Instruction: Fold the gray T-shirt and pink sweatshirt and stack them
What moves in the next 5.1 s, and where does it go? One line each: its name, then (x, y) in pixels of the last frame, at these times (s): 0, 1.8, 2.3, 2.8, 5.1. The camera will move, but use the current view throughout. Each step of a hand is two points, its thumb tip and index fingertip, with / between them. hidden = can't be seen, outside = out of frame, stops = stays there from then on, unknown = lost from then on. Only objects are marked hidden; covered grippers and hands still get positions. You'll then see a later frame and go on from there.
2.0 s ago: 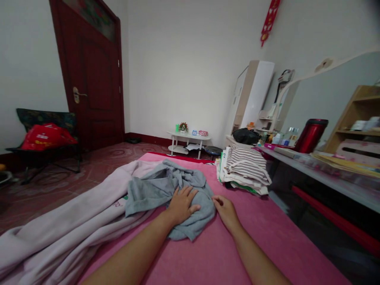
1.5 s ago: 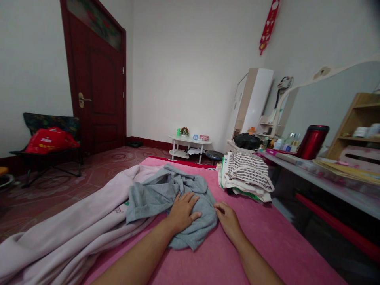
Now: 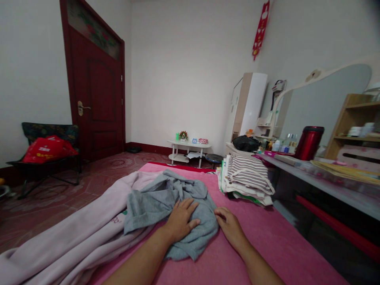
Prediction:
gray T-shirt: (171, 208) (181, 202) (210, 204) (199, 188) hidden
left hand: (198, 223)/(199, 204) (178, 193)/(179, 197) (176, 199)/(177, 201) (170, 185)/(167, 166) (213, 244)/(217, 189)

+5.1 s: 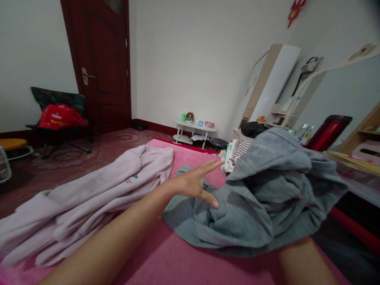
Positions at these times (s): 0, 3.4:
left hand: (216, 206)/(226, 163) (169, 136)/(168, 141)

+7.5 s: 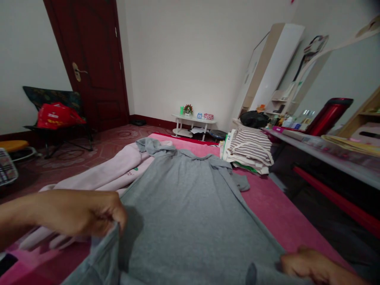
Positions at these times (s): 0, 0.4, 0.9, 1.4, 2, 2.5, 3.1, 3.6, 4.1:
gray T-shirt: (190, 214) (197, 203) (198, 197) (194, 194) (197, 192) (195, 189) (191, 201) stops
left hand: (113, 229)/(119, 239) (169, 208)/(185, 216) (200, 180)/(201, 170) (200, 179)/(201, 170) (196, 161)/(193, 158) (181, 151)/(180, 147) (182, 149)/(184, 150) (188, 180)/(186, 168) (157, 199)/(168, 193)

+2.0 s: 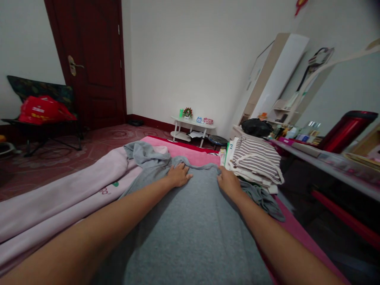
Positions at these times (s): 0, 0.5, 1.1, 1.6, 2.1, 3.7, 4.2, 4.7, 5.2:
gray T-shirt: (193, 218) (190, 210) (185, 225) (185, 225) (185, 225) (170, 230) (163, 242) (168, 244) (196, 241)
left hand: (193, 175)/(190, 170) (176, 161)/(176, 155) (178, 158)/(180, 159) (182, 201)/(181, 183) (136, 237)/(153, 225) (170, 154)/(181, 141) (73, 261)/(49, 271) outside outside
right hand: (220, 177)/(219, 170) (215, 169)/(214, 170) (206, 172)/(207, 165) (206, 184)/(208, 176) (243, 222)/(242, 220) (200, 212)/(198, 216) (190, 206)/(188, 195) (191, 185)/(194, 180) (209, 147)/(212, 144)

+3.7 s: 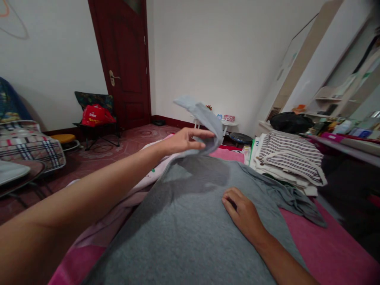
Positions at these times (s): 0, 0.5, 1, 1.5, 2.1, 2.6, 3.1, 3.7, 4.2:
gray T-shirt: (199, 212) (194, 220) (198, 223) (225, 220) (230, 207) (220, 203) (231, 217) (234, 210) (231, 211)
left hand: (200, 147)/(208, 135) (137, 217)/(123, 221) (104, 272)/(102, 262) outside/(162, 278) (223, 201)/(224, 200) (216, 189)/(213, 178) (216, 192)/(216, 182) (217, 192)/(217, 181) (207, 173)/(206, 168)
right hand: (226, 201)/(224, 204) (216, 195)/(214, 185) (215, 177)/(218, 174) (234, 142)/(236, 139) (237, 162)/(236, 156) (204, 162)/(203, 158) (248, 167)/(247, 167) (295, 169)/(298, 171) (252, 166)/(252, 161)

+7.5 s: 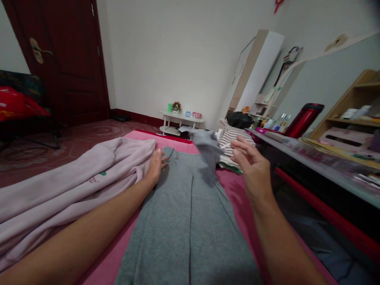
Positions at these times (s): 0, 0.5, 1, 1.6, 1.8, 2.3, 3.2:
gray T-shirt: (189, 207) (187, 215) (186, 222) (172, 207) (170, 204) (173, 203) (175, 207)
right hand: (236, 152)/(233, 146) (234, 236)/(230, 222) (240, 283)/(239, 275) (181, 274)/(179, 261) (188, 199)/(186, 202) (182, 170)/(185, 164) (182, 169)/(185, 164)

